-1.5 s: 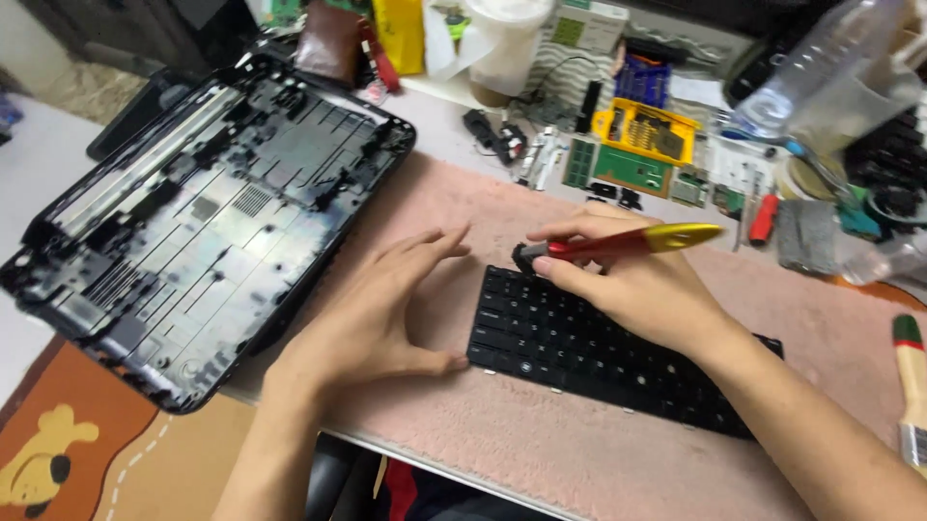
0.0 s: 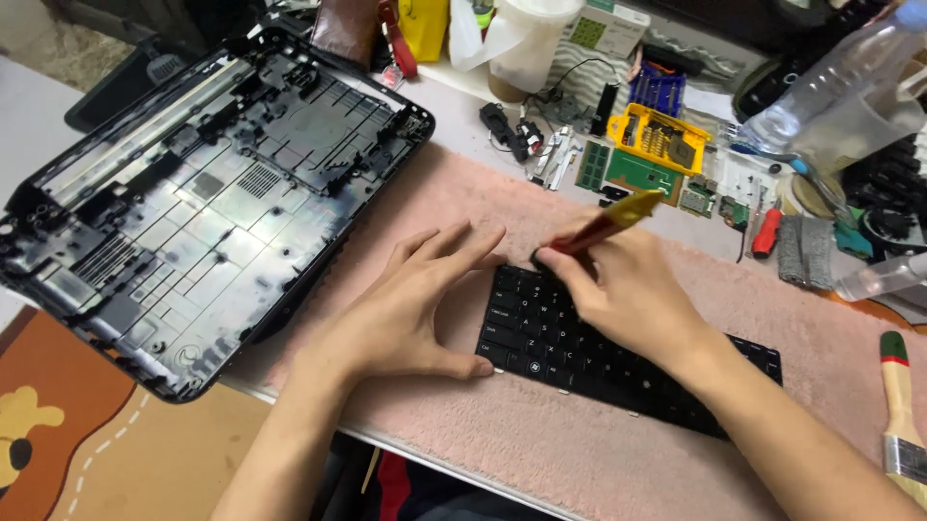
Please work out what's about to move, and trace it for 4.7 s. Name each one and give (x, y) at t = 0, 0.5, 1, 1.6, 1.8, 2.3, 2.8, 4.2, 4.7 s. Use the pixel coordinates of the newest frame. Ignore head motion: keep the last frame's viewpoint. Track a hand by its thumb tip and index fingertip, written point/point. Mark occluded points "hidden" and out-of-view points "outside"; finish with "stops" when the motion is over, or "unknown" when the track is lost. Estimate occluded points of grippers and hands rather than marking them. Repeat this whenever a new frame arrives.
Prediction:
small brush with red and yellow handle: (597, 230) (617, 240) (615, 275) (619, 262) (591, 316) (622, 291) (645, 285) (742, 305) (770, 310)
left hand: (488, 379)/(505, 229) (508, 390)/(515, 229) (530, 391)/(541, 236) (551, 393)/(559, 246) (551, 390)/(561, 243) (562, 394)/(574, 248) (561, 394)/(584, 258) (600, 405)/(620, 266) (593, 401)/(607, 261)
right hand: (543, 256)/(539, 252) (559, 264)/(555, 263) (564, 302)/(560, 301) (579, 281)/(579, 289) (561, 337)/(562, 337) (585, 310)/(587, 314) (605, 303)/(601, 313) (693, 316)/(679, 309) (721, 325)/(697, 322)

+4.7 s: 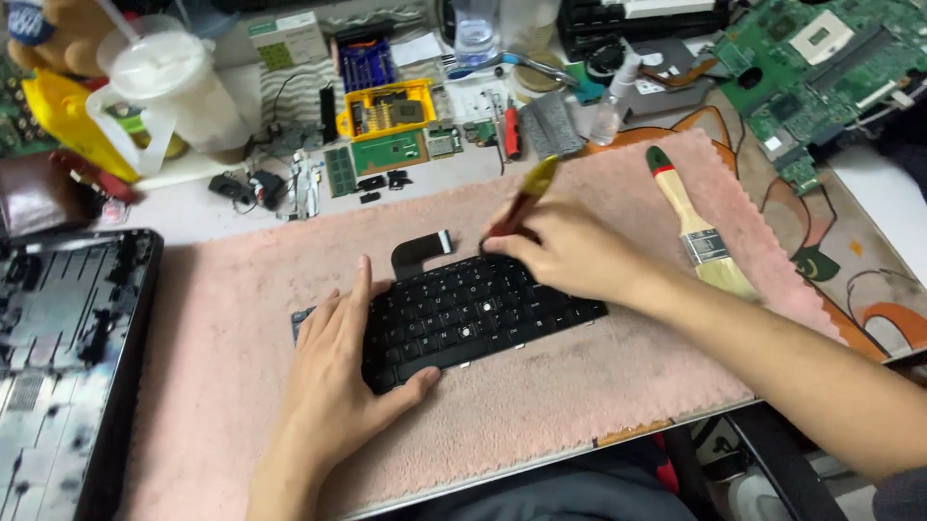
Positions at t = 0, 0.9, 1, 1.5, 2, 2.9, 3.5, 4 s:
small brush with red and yellow handle: (520, 205) (581, 234) (567, 189) (604, 190) (654, 270) (648, 178) (641, 291) (655, 282)
left hand: (433, 374)/(361, 258) (427, 378)/(360, 256) (429, 377)/(360, 256) (425, 381)/(355, 257) (426, 383)/(353, 254) (448, 352)/(436, 321) (469, 358)/(430, 270) (470, 359)/(428, 268)
right hand: (489, 244)/(482, 250) (548, 279)/(533, 285) (535, 226)/(526, 230) (565, 229)/(552, 234) (615, 318)/(607, 324) (616, 213)/(626, 226) (598, 305)/(626, 336) (622, 296)/(647, 336)

